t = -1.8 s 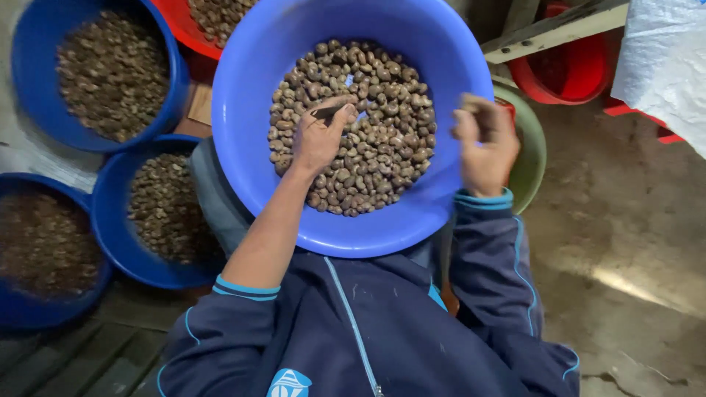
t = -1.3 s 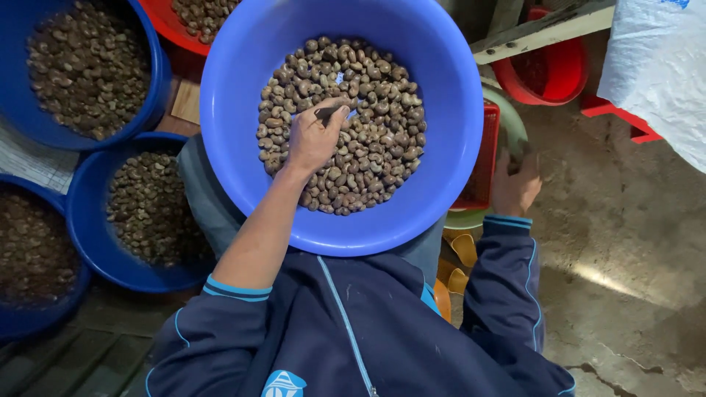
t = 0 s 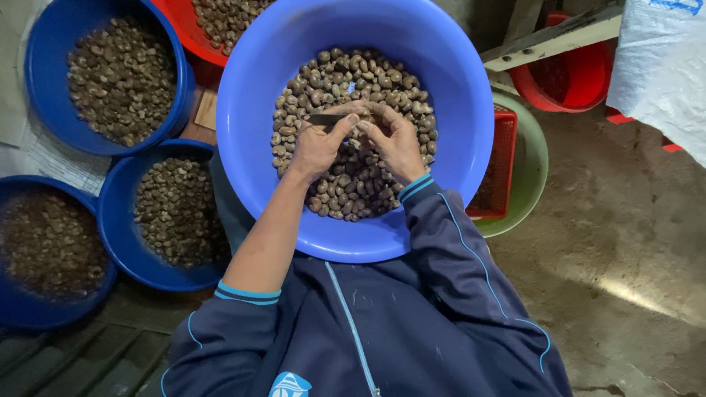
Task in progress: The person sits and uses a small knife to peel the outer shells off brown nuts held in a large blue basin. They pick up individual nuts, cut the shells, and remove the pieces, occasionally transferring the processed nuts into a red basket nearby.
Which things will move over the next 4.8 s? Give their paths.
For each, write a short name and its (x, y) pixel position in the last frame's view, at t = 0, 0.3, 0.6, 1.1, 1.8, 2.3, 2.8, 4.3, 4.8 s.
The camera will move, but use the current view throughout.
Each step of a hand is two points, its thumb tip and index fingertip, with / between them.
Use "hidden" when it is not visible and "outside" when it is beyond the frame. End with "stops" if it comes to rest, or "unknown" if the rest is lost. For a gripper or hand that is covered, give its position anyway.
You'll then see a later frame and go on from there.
brown nut: (362, 121) (364, 115) (363, 115) (364, 114) (365, 118) (365, 115) (394, 111) hidden hidden
right hand: (361, 121)/(359, 107) (365, 119)/(366, 99) (363, 120)/(364, 108) (365, 119)/(366, 105) (370, 118)/(358, 105) (373, 118)/(357, 104) (397, 110)/(389, 102) (367, 127)/(358, 117) (371, 123)/(367, 115)

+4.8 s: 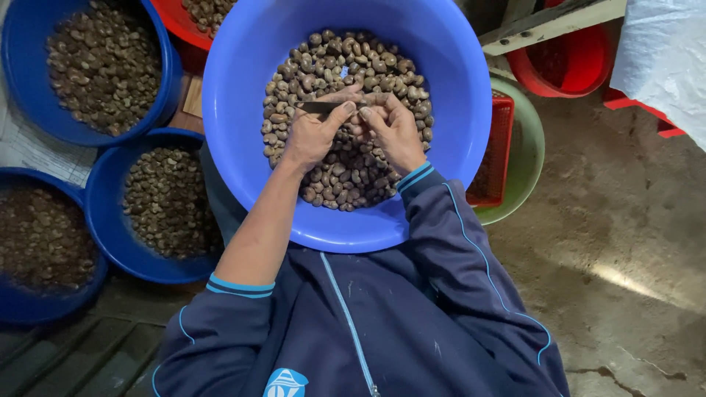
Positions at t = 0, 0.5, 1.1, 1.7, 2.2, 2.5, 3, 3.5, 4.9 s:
brown nut: (362, 107) (361, 106) (366, 107) (362, 107) (362, 105) (360, 106) (364, 104) (485, 105) hidden
right hand: (364, 109)/(360, 101) (364, 108)/(365, 101) (364, 112)/(369, 99) (362, 112)/(369, 101) (364, 109)/(369, 95) (364, 106)/(367, 101) (368, 107)/(359, 103) (486, 104)/(489, 98) (370, 106)/(363, 100)

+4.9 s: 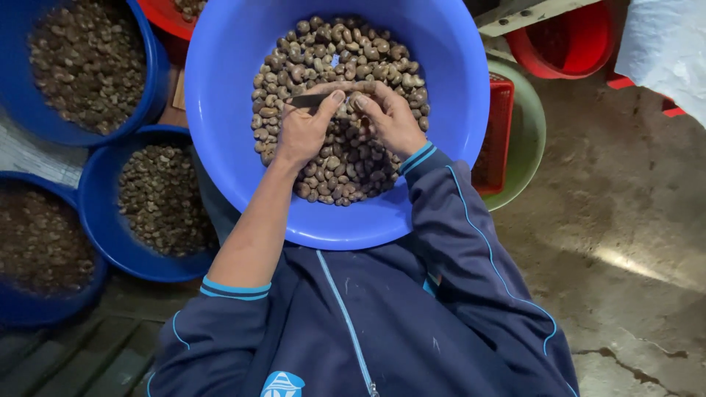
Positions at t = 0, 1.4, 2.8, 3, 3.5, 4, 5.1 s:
brown nut: (352, 99) (353, 101) (516, 107) hidden hidden hidden hidden
right hand: (361, 97)/(353, 90) (353, 108)/(355, 84) (501, 116)/(506, 109) (511, 142)/(515, 139) (410, 118)/(412, 105) (357, 127)/(365, 120) (358, 111)/(357, 89)

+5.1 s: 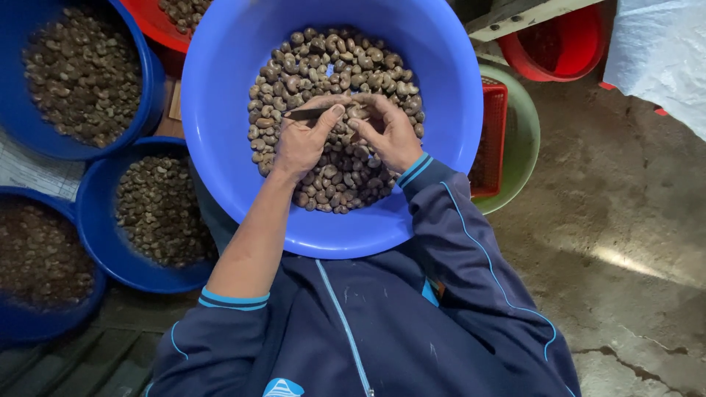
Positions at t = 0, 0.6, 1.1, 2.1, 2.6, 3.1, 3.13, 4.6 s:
small dark knife: (306, 114) (304, 116) (311, 118) (315, 115) (325, 118) (319, 118) stops
brown nut: hidden hidden hidden hidden hidden (362, 124) (361, 122) (496, 112)
right hand: (353, 120)/(352, 99) (357, 117)/(354, 97) (364, 117)/(359, 105) (516, 143)/(531, 137) (385, 147)/(379, 143) (363, 136)/(360, 123) (364, 133)/(361, 121) (485, 112)/(504, 101)

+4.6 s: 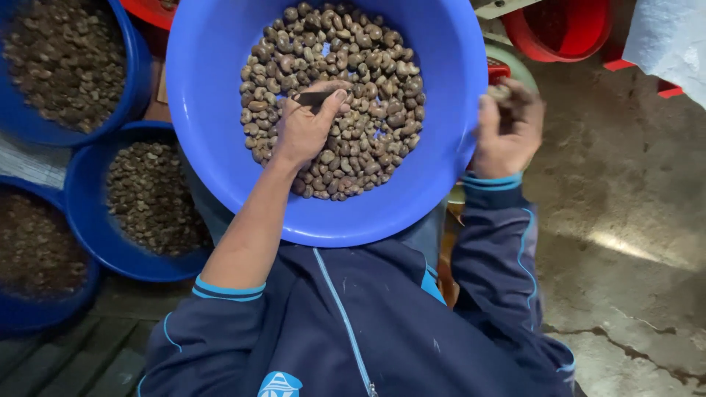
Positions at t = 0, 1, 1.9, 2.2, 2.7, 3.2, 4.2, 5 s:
right hand: (488, 94)/(508, 81) (378, 145)/(375, 134) (356, 100)/(357, 80) (357, 100)/(357, 79) (357, 103)/(357, 80) (362, 97)/(354, 80) (512, 116)/(514, 107) (368, 128)/(369, 124)

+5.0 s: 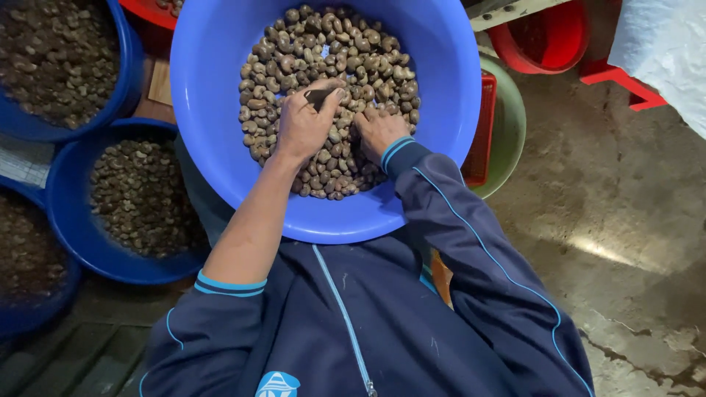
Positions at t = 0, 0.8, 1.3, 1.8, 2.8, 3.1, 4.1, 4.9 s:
small dark knife: (319, 97) (309, 93) (310, 95) (315, 96) (334, 104) (332, 106) (307, 91) (305, 93)
left hand: (336, 91)/(343, 84) (348, 90)/(357, 82) (347, 90)/(355, 83) (358, 87)/(361, 78) (352, 105)/(354, 98) (348, 104)/(354, 97) (344, 82)/(350, 76) (348, 86)/(352, 78)
right hand: (364, 129)/(365, 125) (361, 94)/(360, 78) (352, 102)/(361, 83) (356, 100)/(354, 80) (436, 130)/(431, 118) (378, 154)/(371, 142) (351, 92)/(352, 71) (348, 103)/(353, 85)

